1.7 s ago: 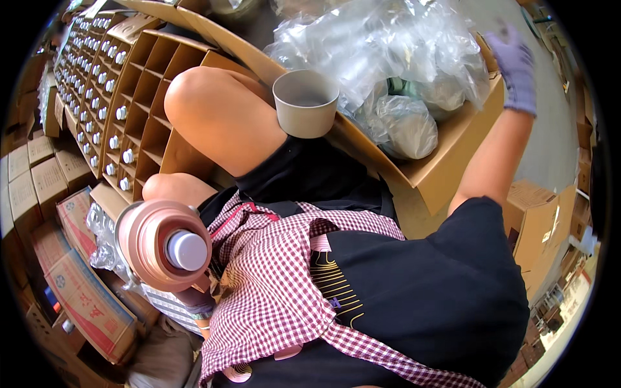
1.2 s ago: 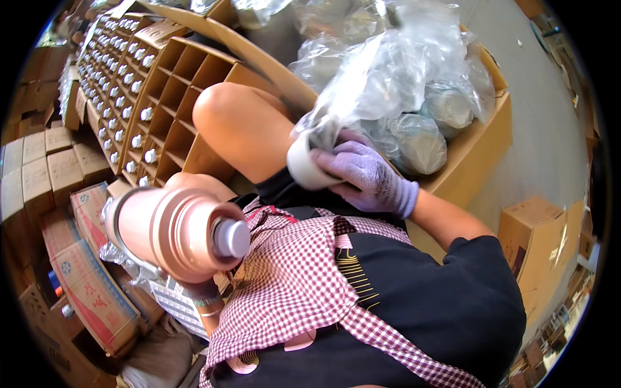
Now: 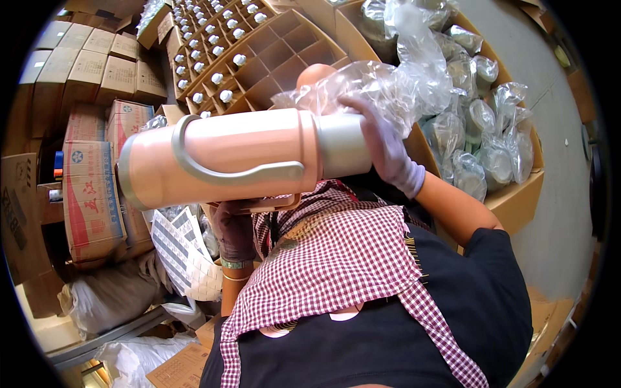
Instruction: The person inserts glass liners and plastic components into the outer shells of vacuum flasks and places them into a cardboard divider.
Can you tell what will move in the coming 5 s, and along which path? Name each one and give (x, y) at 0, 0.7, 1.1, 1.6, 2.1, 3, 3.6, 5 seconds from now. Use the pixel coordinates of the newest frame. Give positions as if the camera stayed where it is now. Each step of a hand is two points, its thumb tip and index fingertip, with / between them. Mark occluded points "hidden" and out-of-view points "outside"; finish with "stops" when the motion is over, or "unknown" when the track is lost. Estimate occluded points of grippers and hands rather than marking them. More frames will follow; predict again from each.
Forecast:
pink vacuum flask with grey handle: (223, 157) (190, 178) (171, 170) (183, 176) (170, 165) (193, 155) (192, 162) (165, 170)
grey cup lid: (344, 145) (310, 154) (294, 120) (294, 135) (254, 105) (276, 73) (308, 85) (298, 95)
left hand: (225, 200)/(235, 193) (194, 211)/(201, 196) (194, 210)/(197, 203) (199, 213)/(202, 198) (195, 204)/(194, 191) (220, 191)/(215, 177) (219, 197)/(220, 185) (191, 201)/(187, 189)
right hand: (351, 137)/(336, 121) (335, 162)/(298, 137) (314, 135)/(305, 146) (308, 136)/(305, 149) (291, 203)/(248, 40) (303, 123)/(239, 7) (279, 130)/(259, 52) (312, 168)/(268, 54)

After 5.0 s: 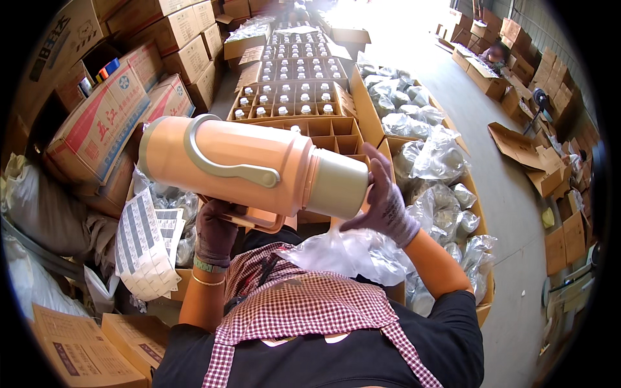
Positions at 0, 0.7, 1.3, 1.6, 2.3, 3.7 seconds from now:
pink vacuum flask with grey handle: (228, 165) (246, 171) (242, 175) (238, 170) (219, 157) (307, 186)
grey cup lid: (337, 184) (352, 193) (331, 199) (333, 203) (304, 174) hidden
clear plastic bag: (347, 252) (347, 252) (347, 252) (347, 252) (330, 246) (286, 107)
left hand: (222, 203)/(227, 192) (232, 207)/(244, 203) (235, 211)/(245, 208) (232, 212)/(237, 195) (216, 194)/(223, 185) (246, 111)/(259, 104)
right hand: (340, 233)/(367, 152) (341, 218)/(367, 157) (345, 224)/(349, 179) (367, 186)/(328, 225) (328, 236)/(332, 204) (319, 108)/(321, 108)

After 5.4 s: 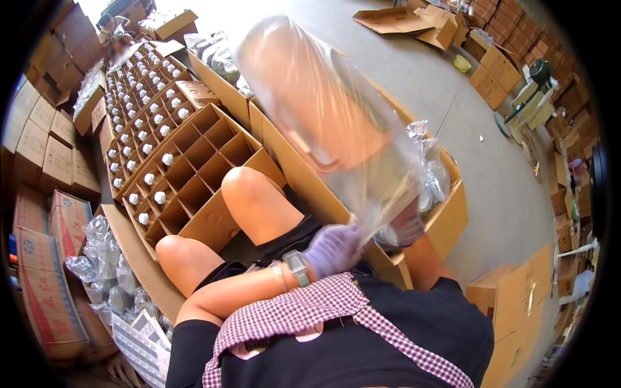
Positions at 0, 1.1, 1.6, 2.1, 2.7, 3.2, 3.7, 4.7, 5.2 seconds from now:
pink vacuum flask with grey handle: (315, 107) (309, 146) (308, 144) (307, 136) stops
grey cup lid: (386, 179) hidden hidden (310, 133) stops
clear plastic bag: (330, 121) (310, 149) (309, 148) (306, 135) stops
pink vacuum flask with grey base: hidden hidden hidden (333, 100) (333, 100) (333, 100) (341, 109) (352, 122) (335, 98)
clear plastic flask sleeve: hidden hidden hidden (334, 96) (334, 96) (334, 96) (342, 106) (353, 119) (340, 90)
bulky plastic bag with grey flask parts: (316, 86) (316, 86) (316, 86) (316, 86) (311, 80) (304, 80) (296, 93) (293, 60) (293, 60)
left hand: (346, 241)/(346, 231) (220, 205)/(225, 194) (224, 188)/(232, 184) (195, 208)/(200, 204) (206, 215)/(210, 211) (225, 203)/(229, 202) (214, 219)/(217, 213) (221, 223)/(222, 218) (227, 227)/(228, 219)
right hand: (396, 180)/(382, 160) (311, 152)/(296, 136) (300, 149)/(296, 132) (345, 110)/(347, 109) (328, 78)/(335, 63) (316, 80)/(317, 67) (307, 103)/(312, 87) (325, 151)/(330, 152) (336, 130)/(334, 131)

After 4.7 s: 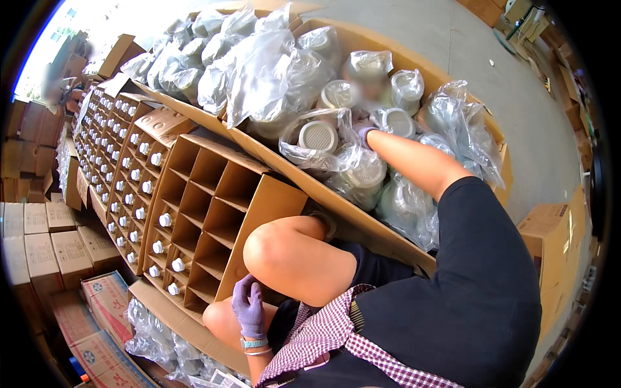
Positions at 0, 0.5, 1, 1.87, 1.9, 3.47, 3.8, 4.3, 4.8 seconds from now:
pink vacuum flask with grey base: (367, 99) (344, 86) (341, 75) (329, 68) (326, 74) outside (223, 354) (243, 334) (152, 376)
clear plastic flask sleeve: (367, 95) (349, 71) (341, 57) (331, 49) (323, 52) (183, 354) (217, 324) (305, 333) (203, 341)
left hand: (255, 286)/(254, 277) (264, 291)/(261, 280) (267, 297)/(261, 286) (270, 296)/(265, 286) (273, 294)/(268, 283) (258, 359)/(192, 337) (275, 352)/(218, 334) (286, 378)/(275, 362) outside/(143, 345)
right hand: (340, 135)/(345, 131) (349, 116)/(345, 115) (367, 97)/(364, 94) (365, 68)/(366, 70) (363, 69)/(364, 71) (252, 364)/(204, 330) (278, 355)/(242, 314) (320, 310)/(306, 301) (157, 321)/(138, 297)

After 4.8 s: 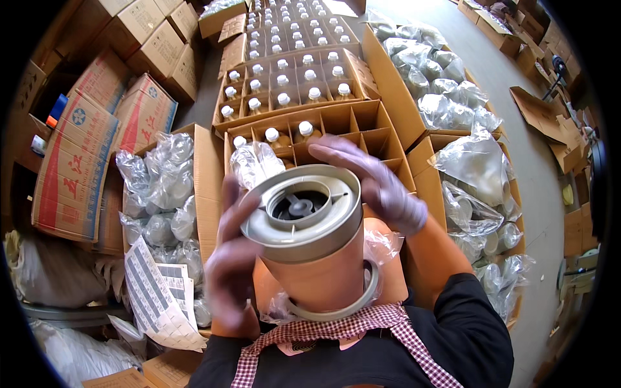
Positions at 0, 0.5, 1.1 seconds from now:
pink vacuum flask with grey base: (312, 242) (319, 238) (328, 228)
left hand: (200, 253)/(248, 189) (276, 210)/(282, 175) (372, 268)/(396, 213)
right hand: (348, 195)/(320, 153) (299, 238)/(306, 187) (331, 138)/(318, 136)

